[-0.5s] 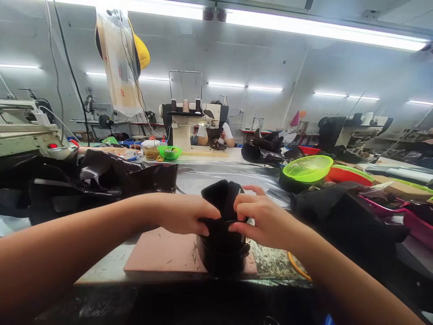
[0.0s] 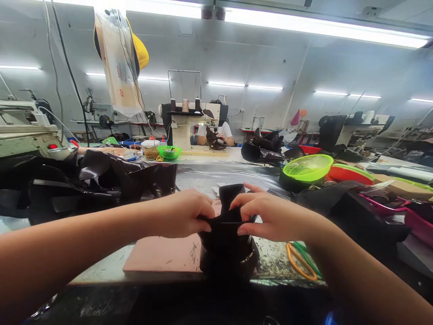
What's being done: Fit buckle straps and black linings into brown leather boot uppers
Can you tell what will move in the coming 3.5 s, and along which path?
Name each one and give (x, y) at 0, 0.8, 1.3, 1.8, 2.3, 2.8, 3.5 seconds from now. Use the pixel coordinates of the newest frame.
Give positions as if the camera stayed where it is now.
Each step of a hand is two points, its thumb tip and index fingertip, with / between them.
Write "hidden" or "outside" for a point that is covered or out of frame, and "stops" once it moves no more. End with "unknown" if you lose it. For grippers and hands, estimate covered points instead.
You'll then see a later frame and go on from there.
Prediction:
brown leather boot upper with buckle strap and black lining: (228, 237) (224, 255) (230, 255) (235, 249) stops
left hand: (208, 227)/(205, 234) (201, 243)/(209, 245) (214, 239)/(219, 238) (234, 219)/(234, 219) (232, 219)/(240, 216) (227, 219)/(239, 218) (223, 225)/(232, 230)
right hand: (238, 229)/(253, 231) (242, 229)/(257, 230) (240, 225)/(250, 231) (250, 227)/(262, 229) (253, 212)/(266, 225) (245, 213)/(259, 219) (234, 226)/(235, 216)

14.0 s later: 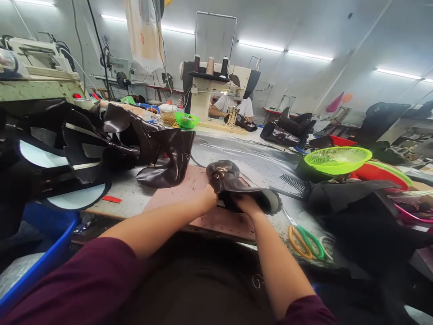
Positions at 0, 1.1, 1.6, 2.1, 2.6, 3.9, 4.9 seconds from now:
brown leather boot upper with buckle strap and black lining: (233, 185) (236, 188) (236, 187) (235, 185) (235, 187) (235, 186) (240, 178)
left hand: (212, 202)/(211, 202) (211, 206)/(221, 201) (215, 207)/(218, 203) (215, 205)/(215, 205) (217, 203)/(217, 205) (226, 221)/(225, 202) (219, 172)/(221, 165)
right hand: (232, 196)/(229, 197) (244, 212)/(238, 208) (233, 208)/(234, 198) (230, 203)/(229, 196) (231, 202)/(230, 199) (238, 206)/(236, 200) (244, 187)/(247, 179)

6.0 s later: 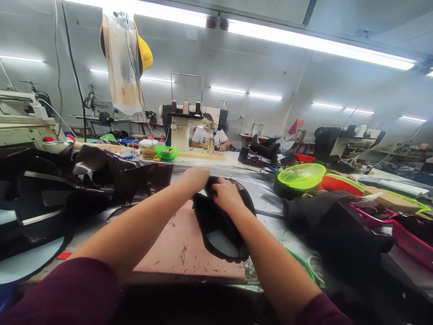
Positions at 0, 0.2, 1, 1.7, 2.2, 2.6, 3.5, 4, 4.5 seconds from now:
brown leather boot upper with buckle strap and black lining: (222, 219) (223, 220) (205, 223) (201, 216) (204, 219) (204, 219) (208, 216) (207, 217) (198, 223)
left hand: (201, 180)/(205, 179) (204, 182)/(205, 181) (201, 209)/(208, 197) (194, 263)/(196, 249) (195, 253)/(195, 244) (196, 251)/(193, 247) (213, 313)/(216, 262) (218, 281)/(225, 258) (163, 262)/(166, 264)
right hand: (214, 192)/(210, 192) (219, 186)/(215, 185) (206, 244)/(206, 229) (213, 241)/(210, 231) (214, 254)/(217, 253) (214, 255)/(218, 256) (224, 248)/(226, 248) (225, 236)/(222, 232) (200, 234)/(197, 226)

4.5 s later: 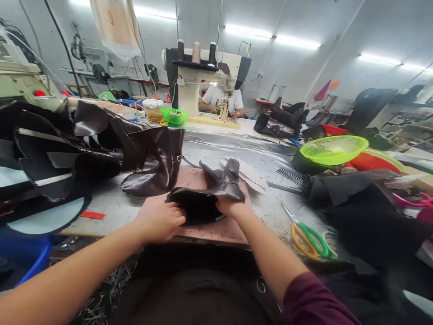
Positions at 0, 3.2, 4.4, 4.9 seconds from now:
brown leather boot upper with buckle strap and black lining: (211, 191) (212, 186) (221, 193) (236, 192)
left hand: (178, 225)/(181, 226) (208, 202)/(209, 191) (213, 222)/(217, 217) (220, 213)/(221, 215)
right hand: (213, 202)/(210, 193) (214, 194)/(213, 185) (216, 202)/(209, 197) (234, 220)/(230, 203)

